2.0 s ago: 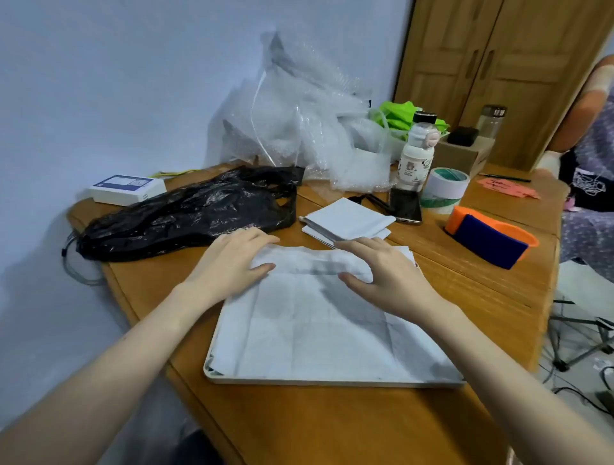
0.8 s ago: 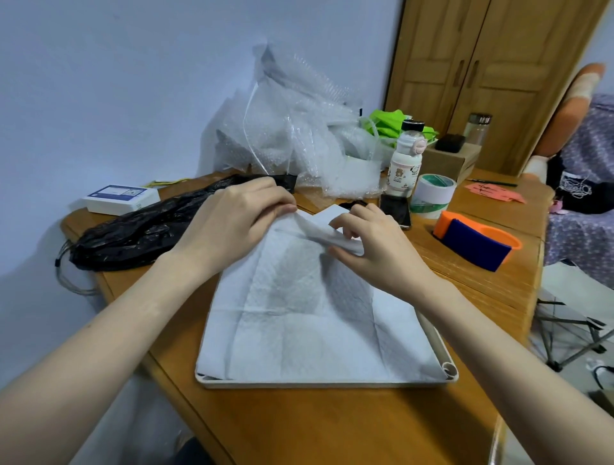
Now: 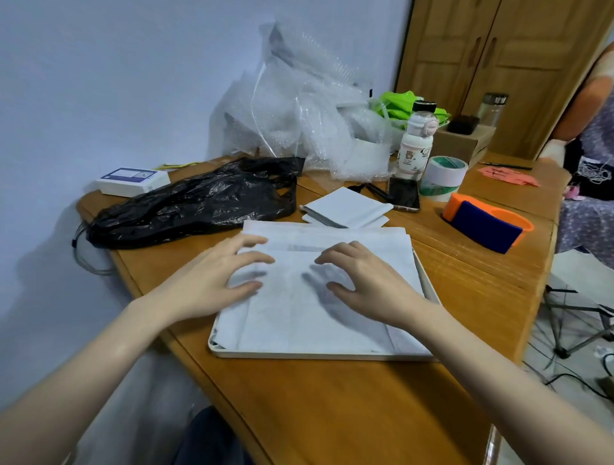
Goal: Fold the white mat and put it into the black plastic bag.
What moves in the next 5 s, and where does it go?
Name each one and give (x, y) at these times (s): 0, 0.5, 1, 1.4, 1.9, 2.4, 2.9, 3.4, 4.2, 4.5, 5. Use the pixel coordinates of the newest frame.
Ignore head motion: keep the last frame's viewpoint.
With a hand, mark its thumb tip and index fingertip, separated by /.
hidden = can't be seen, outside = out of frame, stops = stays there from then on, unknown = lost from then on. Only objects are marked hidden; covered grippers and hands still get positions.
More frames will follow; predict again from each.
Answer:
white quilted mat: (321, 286) (322, 283) (328, 273) (326, 263) (336, 244) (328, 163) (339, 163) (335, 202) (328, 262) (348, 272) (368, 237)
left hand: (266, 285)/(276, 263) (288, 346)/(298, 315) (304, 309)/(299, 294) (295, 268)/(307, 267) (326, 223)/(320, 235) (295, 139)/(302, 123) (270, 163)/(272, 148) (261, 191)/(274, 167) (288, 205)/(288, 156) (330, 193)/(333, 150) (335, 205)/(327, 199)
right hand: (327, 280)/(314, 258) (303, 340)/(299, 308) (322, 323)/(313, 293) (357, 299)/(344, 289) (392, 215)/(384, 196) (395, 195)/(456, 120) (385, 195)/(392, 192) (405, 196)/(401, 186) (414, 199)/(386, 215) (347, 242)/(340, 217) (387, 202)/(387, 182)

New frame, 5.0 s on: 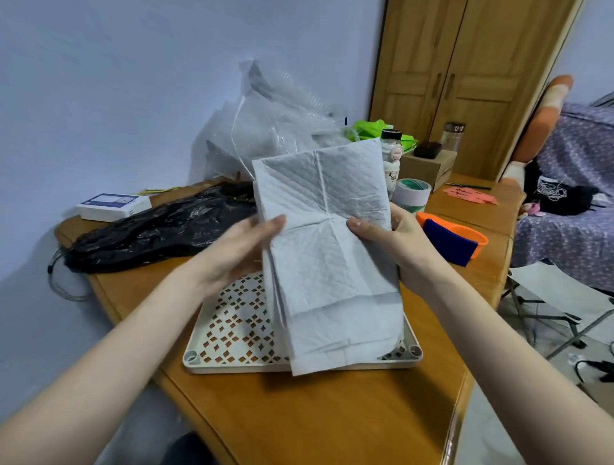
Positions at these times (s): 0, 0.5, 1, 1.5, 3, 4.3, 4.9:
white quilted mat: (331, 254) (307, 256) (297, 274) (302, 267) (298, 259) (275, 260) (302, 237)
left hand: (296, 226)/(296, 221) (288, 245)/(297, 231) (256, 274)/(271, 245) (291, 238)/(282, 215) (267, 251)/(284, 236) (264, 247)/(256, 244) (257, 224)/(258, 217)
right hand: (346, 223)/(345, 205) (334, 247)/(327, 221) (345, 254)/(330, 237) (332, 258)/(332, 230) (338, 263)/(320, 237) (249, 249)/(258, 252) (289, 225)/(298, 233)

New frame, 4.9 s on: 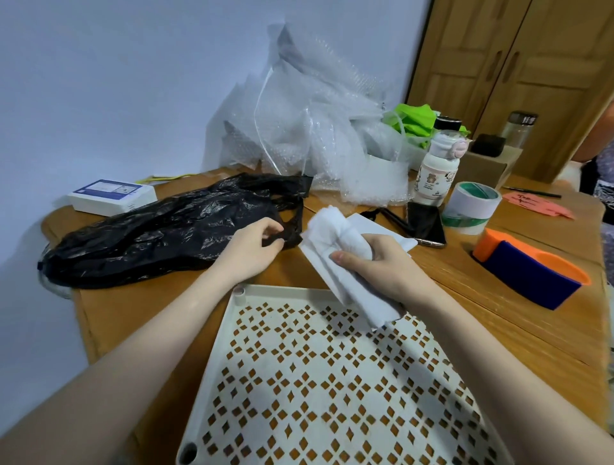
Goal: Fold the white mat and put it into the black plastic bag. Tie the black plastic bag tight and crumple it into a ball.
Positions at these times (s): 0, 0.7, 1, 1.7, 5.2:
white quilted mat: (347, 267) (357, 241) (368, 241) (368, 292) hidden
black plastic bag: (178, 232) (173, 237) (150, 252) (225, 358) (342, 308)
left hand: (283, 237)/(284, 227) (263, 197)/(285, 200) (245, 189)/(261, 201) (282, 299)/(251, 349) (315, 256)/(342, 217)
right hand: (331, 249)/(341, 260) (344, 224)/(346, 230) (353, 218)/(350, 220) (344, 265)/(337, 264) unknown

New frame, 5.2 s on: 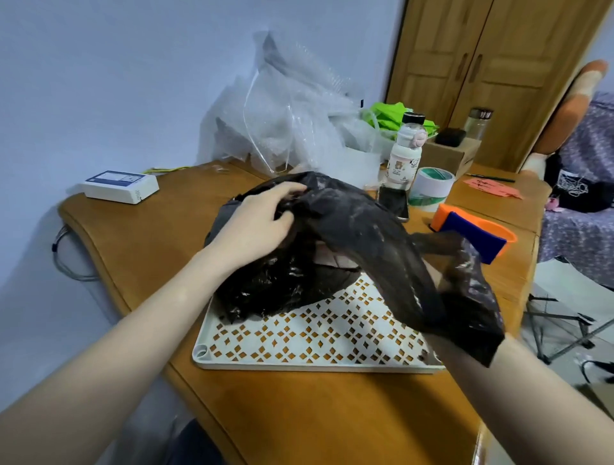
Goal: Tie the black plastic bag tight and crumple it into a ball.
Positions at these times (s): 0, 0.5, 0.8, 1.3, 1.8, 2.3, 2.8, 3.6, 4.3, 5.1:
white quilted mat: hidden (353, 245) (361, 243) (334, 251) (323, 247) (337, 226) (348, 232) hidden hidden hidden
black plastic bag: (312, 249) (308, 247) (310, 254) (303, 250) (286, 234) (309, 240) (312, 234) (306, 248) (328, 234) (308, 243)
left hand: (290, 210)/(310, 181) (319, 215)/(341, 139) (308, 194)/(332, 190) (308, 194)/(295, 173) (287, 274)/(315, 242) (261, 232)/(269, 221) (262, 220)/(256, 209) (350, 187)/(352, 180) (371, 218)/(341, 150) (318, 177)/(353, 185)

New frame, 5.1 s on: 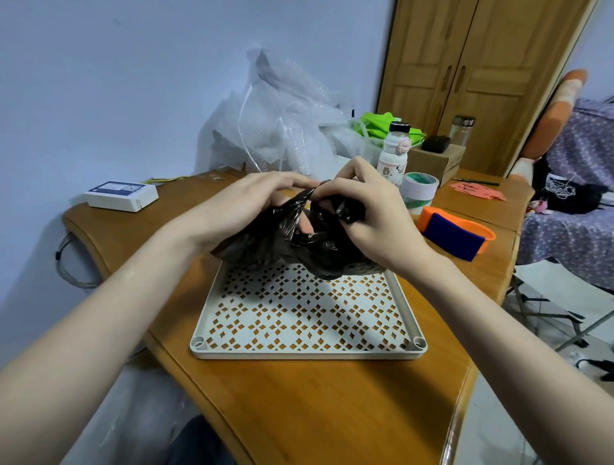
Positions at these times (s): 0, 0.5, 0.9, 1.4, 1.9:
black plastic bag: (293, 238) (287, 241) (277, 221) (272, 227) (280, 213)
left hand: (299, 179)/(330, 185) (302, 193)/(306, 194) (234, 188)/(240, 202) (203, 207)/(204, 209) (198, 166)/(193, 168)
right hand: (328, 207)/(313, 196) (316, 190)/(314, 183) (360, 179)/(341, 181) (379, 187)/(363, 214) (413, 147)/(407, 175)

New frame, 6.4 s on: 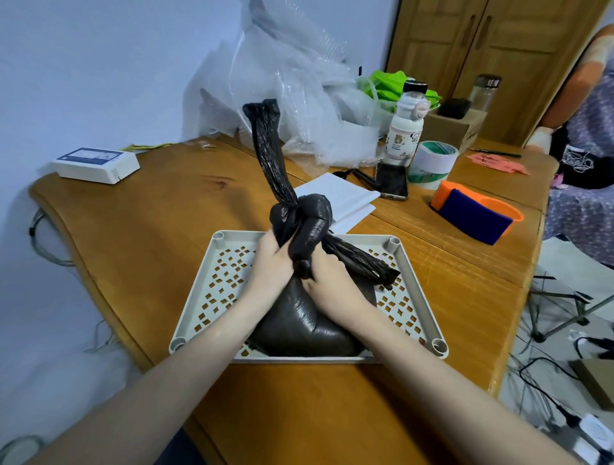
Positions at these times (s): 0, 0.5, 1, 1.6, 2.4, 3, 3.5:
black plastic bag: hidden (303, 296) (303, 287) (302, 270) (315, 260) (300, 198) (237, 155)

